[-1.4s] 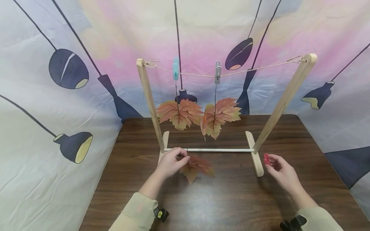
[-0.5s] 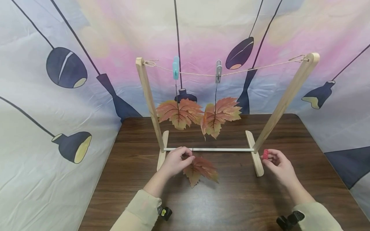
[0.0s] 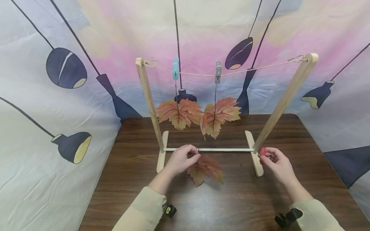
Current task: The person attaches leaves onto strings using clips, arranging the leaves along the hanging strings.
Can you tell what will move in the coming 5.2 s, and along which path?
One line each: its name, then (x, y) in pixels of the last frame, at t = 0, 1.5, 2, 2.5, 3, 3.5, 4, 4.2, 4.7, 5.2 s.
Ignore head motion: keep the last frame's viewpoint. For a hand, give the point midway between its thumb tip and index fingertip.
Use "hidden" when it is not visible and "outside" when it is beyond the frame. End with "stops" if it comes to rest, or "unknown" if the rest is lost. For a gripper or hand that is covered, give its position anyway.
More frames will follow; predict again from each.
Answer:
orange-red maple leaf: (205, 169) (215, 167) (221, 165) (227, 160) (233, 153) (238, 143) (242, 139) (245, 136) (249, 130) (249, 126)
red clothespin: (262, 153) (258, 128) (257, 122) (260, 113) (264, 103) (260, 88) (266, 79) (265, 74) (268, 64) (263, 53)
left hand: (194, 156) (207, 151) (213, 149) (218, 145) (224, 136) (229, 128) (234, 122) (236, 119) (242, 113) (243, 107)
right hand: (258, 155) (255, 125) (254, 119) (258, 109) (261, 97) (258, 82) (264, 71) (265, 66) (268, 56) (262, 44)

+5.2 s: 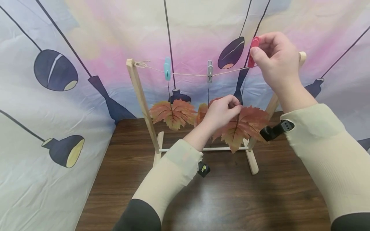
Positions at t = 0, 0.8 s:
right hand: (252, 44) (246, 50)

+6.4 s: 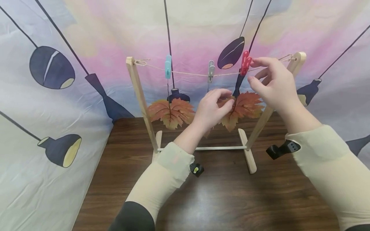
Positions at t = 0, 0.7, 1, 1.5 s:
left hand: (228, 97) (218, 104) (212, 110) (195, 126)
right hand: (248, 68) (236, 100) (231, 112) (226, 129)

